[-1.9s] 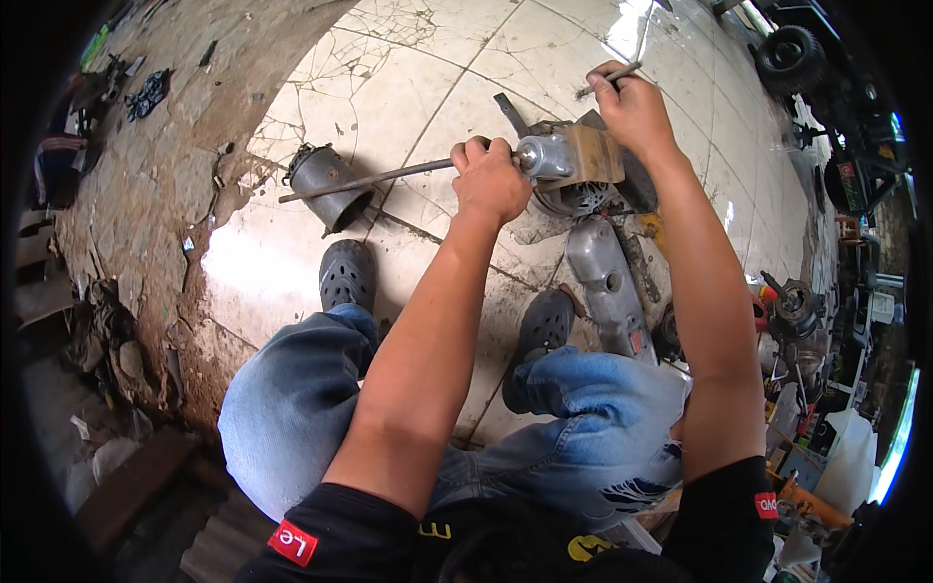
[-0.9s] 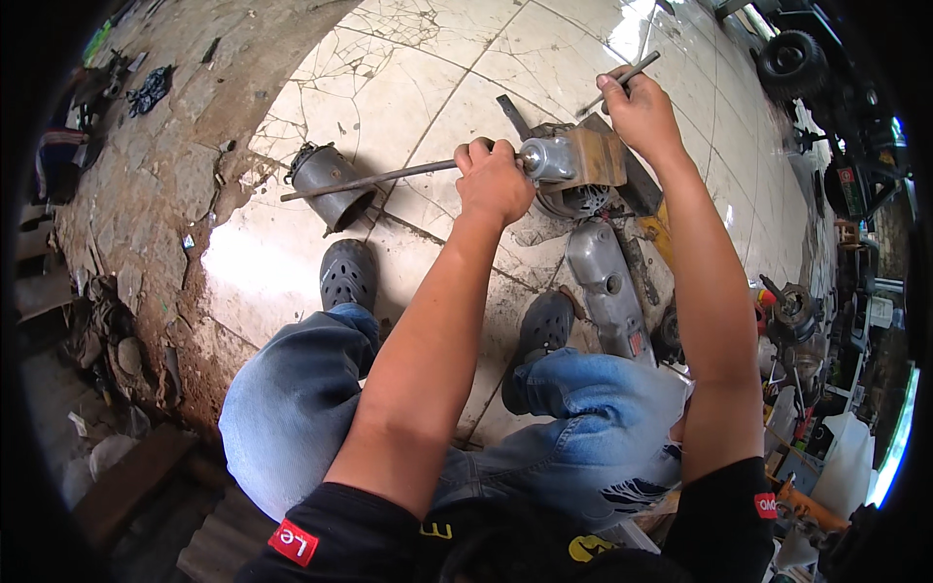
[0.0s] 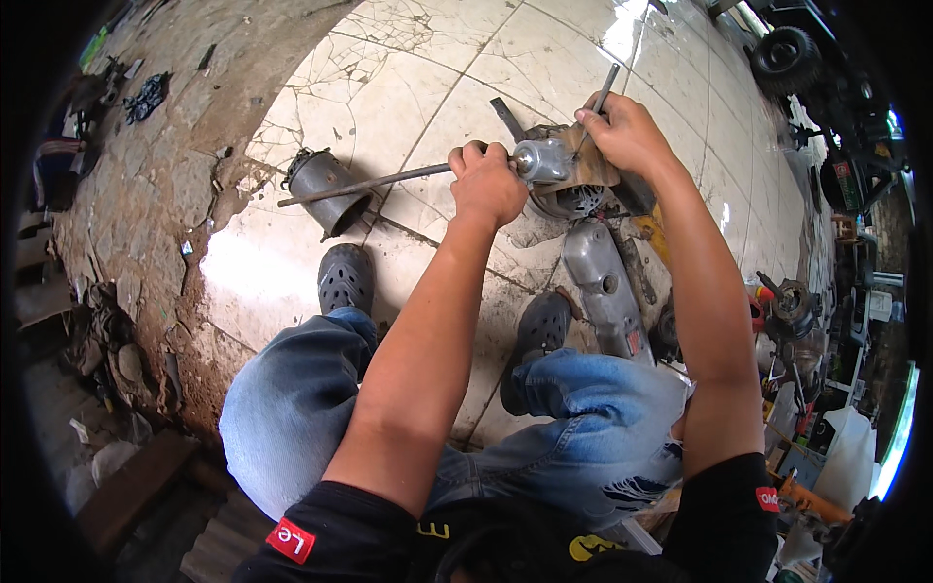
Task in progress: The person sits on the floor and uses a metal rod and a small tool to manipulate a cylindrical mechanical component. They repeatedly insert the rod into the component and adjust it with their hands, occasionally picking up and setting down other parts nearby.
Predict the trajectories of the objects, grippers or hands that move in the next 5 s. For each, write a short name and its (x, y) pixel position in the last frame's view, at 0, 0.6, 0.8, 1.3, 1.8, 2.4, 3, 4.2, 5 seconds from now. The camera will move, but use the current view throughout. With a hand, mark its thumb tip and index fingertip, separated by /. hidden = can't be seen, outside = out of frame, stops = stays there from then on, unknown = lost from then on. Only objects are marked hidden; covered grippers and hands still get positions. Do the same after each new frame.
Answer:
slim steel wrench: (596, 108) (584, 105) (600, 93) (607, 95) (576, 104) (598, 77) (640, 206) (547, 230) (531, 227)
left hand: (510, 165)/(501, 158) (510, 165)/(500, 157) (512, 165)/(502, 159) (512, 164)/(501, 157) (512, 166)/(501, 158) (513, 165)/(503, 156) (504, 145)/(480, 142) (478, 142)/(459, 143) (475, 142)/(456, 143)
right hand: (580, 108)/(587, 112) (574, 104)/(581, 106) (579, 91)/(582, 99) (583, 95)/(588, 98) (558, 108)/(575, 112) (579, 85)/(584, 81) (623, 183)/(617, 174) (530, 241)/(527, 217) (524, 242)/(530, 212)

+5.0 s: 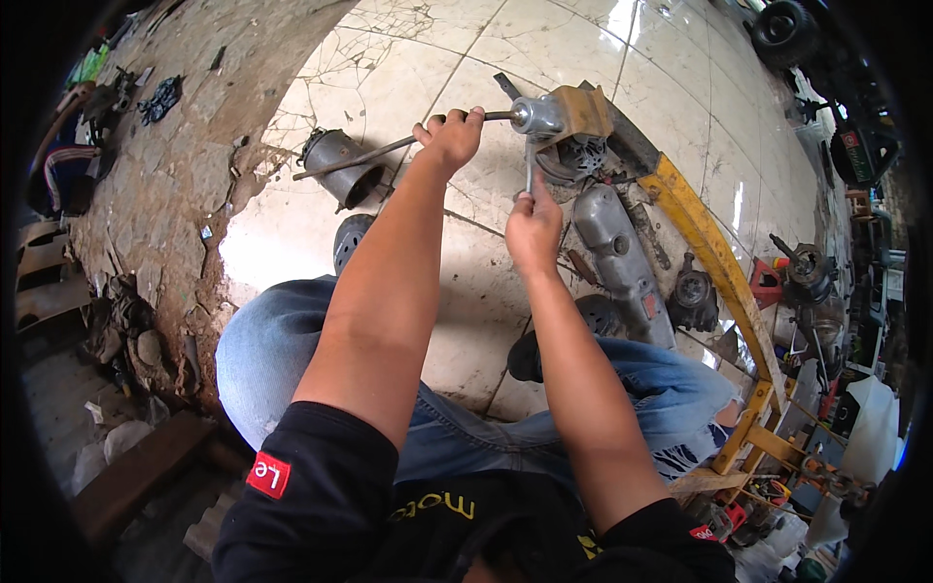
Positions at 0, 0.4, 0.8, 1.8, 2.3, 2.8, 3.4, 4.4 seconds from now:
slim steel wrench: (529, 169) (528, 167) (480, 182) (625, 246) (638, 240) (626, 252) stops
rusty tubular socket tool: (582, 267) (582, 267) (582, 267) (582, 267) (582, 267) (569, 259) (534, 193) (522, 145)
right hand: (529, 198)/(534, 171) (529, 200)/(539, 171) (516, 213)/(512, 185) (621, 249)/(627, 246) (620, 255)/(632, 245) (567, 268)/(579, 261) (546, 173)/(538, 168) (541, 134)/(538, 134)

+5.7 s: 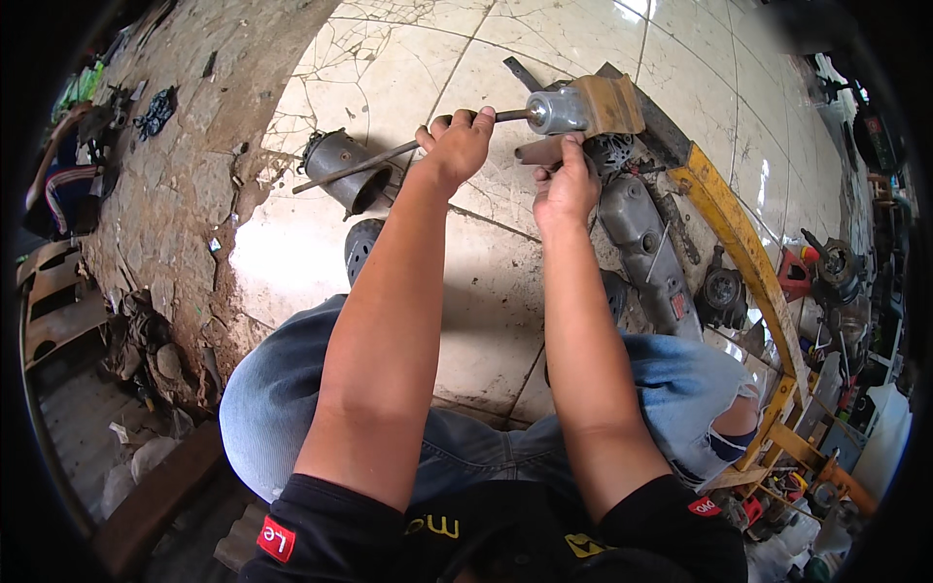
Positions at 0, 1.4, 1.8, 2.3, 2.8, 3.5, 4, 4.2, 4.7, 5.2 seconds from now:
rusty tubular socket tool: (542, 150) (541, 157) (549, 146) (544, 140) (559, 138) (539, 147) (567, 154) (575, 134) (570, 159) (571, 136)
right hand: (566, 135)/(563, 135) (570, 134)/(564, 142) (579, 136)/(573, 137) (570, 130)/(563, 129) (575, 131)/(570, 132) (566, 132)/(556, 133) (584, 132)/(584, 142) (573, 124)/(587, 128) (580, 130)/(594, 136) (588, 118)/(596, 124)

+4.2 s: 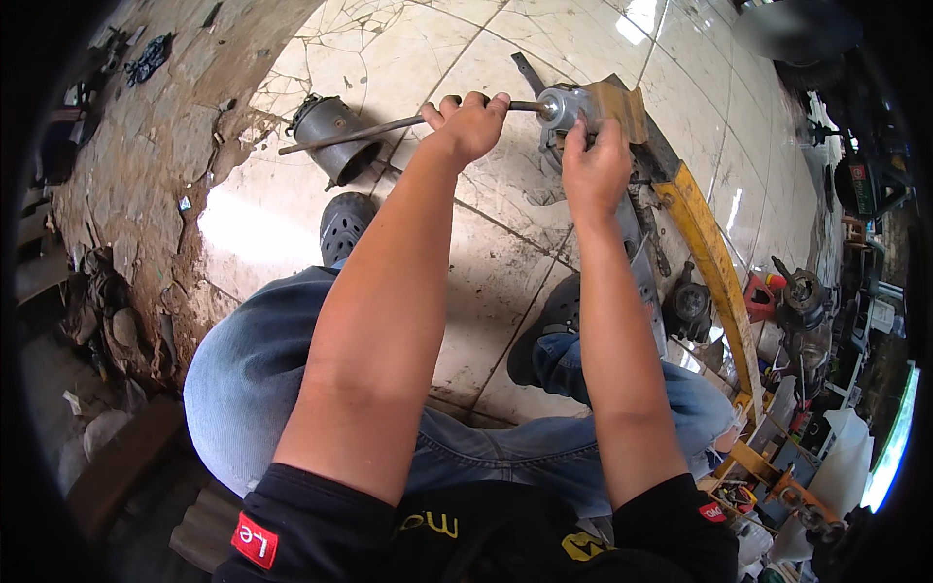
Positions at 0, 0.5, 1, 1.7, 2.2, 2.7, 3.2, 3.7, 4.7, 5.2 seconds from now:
rusty tubular socket tool: (583, 134) (576, 158) (582, 136) (575, 132) (548, 164) (575, 128) (560, 142) (584, 109) (630, 177) (700, 272)
right hand: (578, 125)/(591, 130) (583, 131)/(595, 139) (594, 121)/(599, 128) (585, 124)/(588, 129) (562, 140)/(570, 142) (587, 111)/(596, 116) (568, 117)/(577, 120) (590, 92)/(595, 93) (629, 155)/(629, 149) (714, 259)/(712, 245)

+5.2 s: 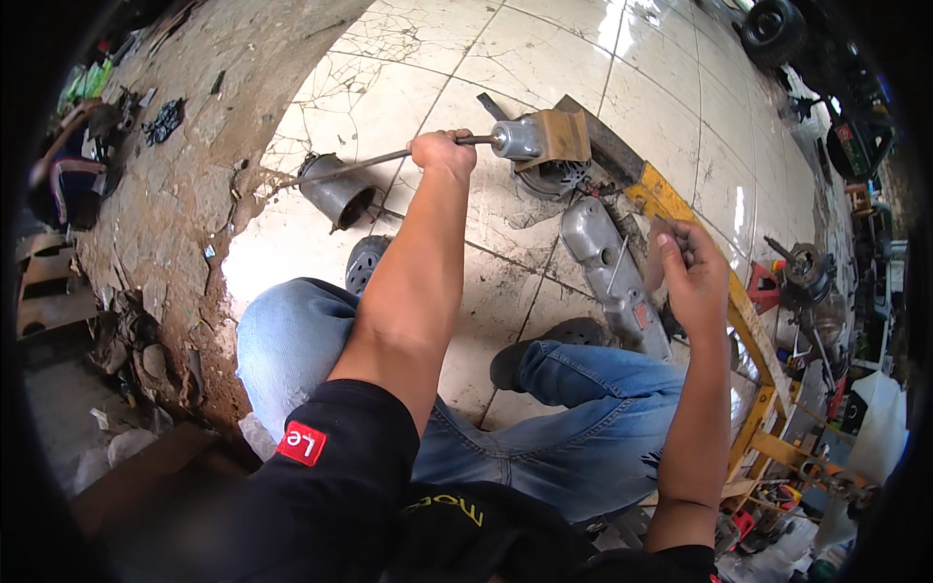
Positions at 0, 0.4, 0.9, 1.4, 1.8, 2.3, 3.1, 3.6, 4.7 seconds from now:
gear shifter assembly with long rod and rusty bracket: (515, 140) (541, 143) (592, 154) (553, 238) (559, 245) (566, 255) (577, 255) (573, 228) (573, 236)
rusty tubular socket tool: (656, 254) (685, 262) (654, 240) (569, 189) (574, 201) (582, 211) (588, 215) (582, 238) (578, 220)
left hand: (425, 140)/(435, 137) (494, 26)/(514, 50) outside/(567, 19) (543, 81)/(550, 143) unknown
right hand: (666, 237)/(664, 226) (693, 247)/(690, 234) (681, 214)/(667, 205) (578, 196)/(580, 187) (586, 210)/(586, 198) (594, 216)/(593, 204) (595, 218)/(595, 209) (595, 212)/(593, 206) (579, 233)/(582, 223)

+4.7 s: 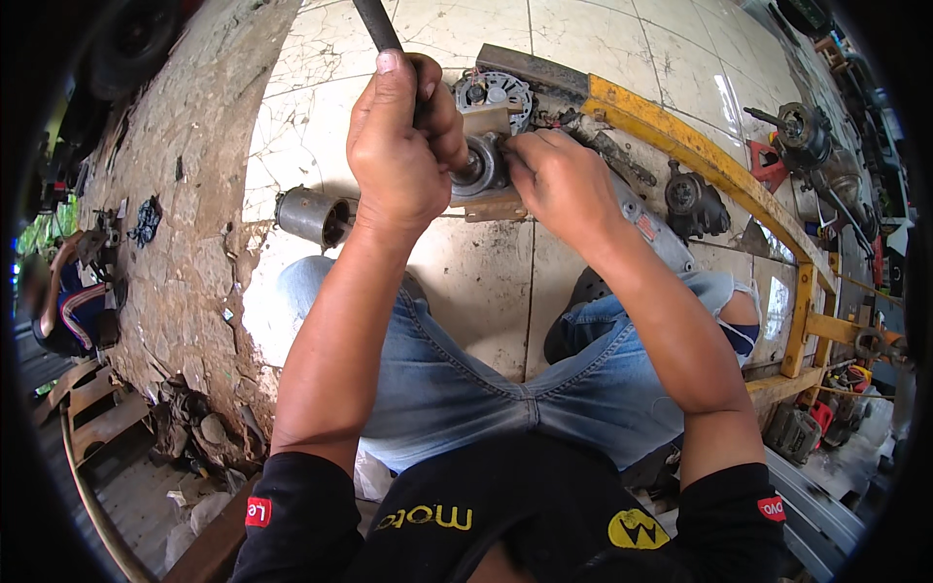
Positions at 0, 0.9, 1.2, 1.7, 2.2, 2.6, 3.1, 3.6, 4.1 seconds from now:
rusty tubular socket tool: (509, 150) (503, 148) (505, 150) (510, 150) (512, 165) (513, 168) (519, 170) (512, 177) (522, 166)
right hand: (515, 162)/(514, 151) (515, 164)/(513, 152) (516, 162)/(514, 152) (515, 162)/(514, 154) (516, 171)/(517, 162) (515, 171)/(513, 161) (514, 178)/(513, 166) (510, 181)/(511, 174) (514, 176)/(515, 168)

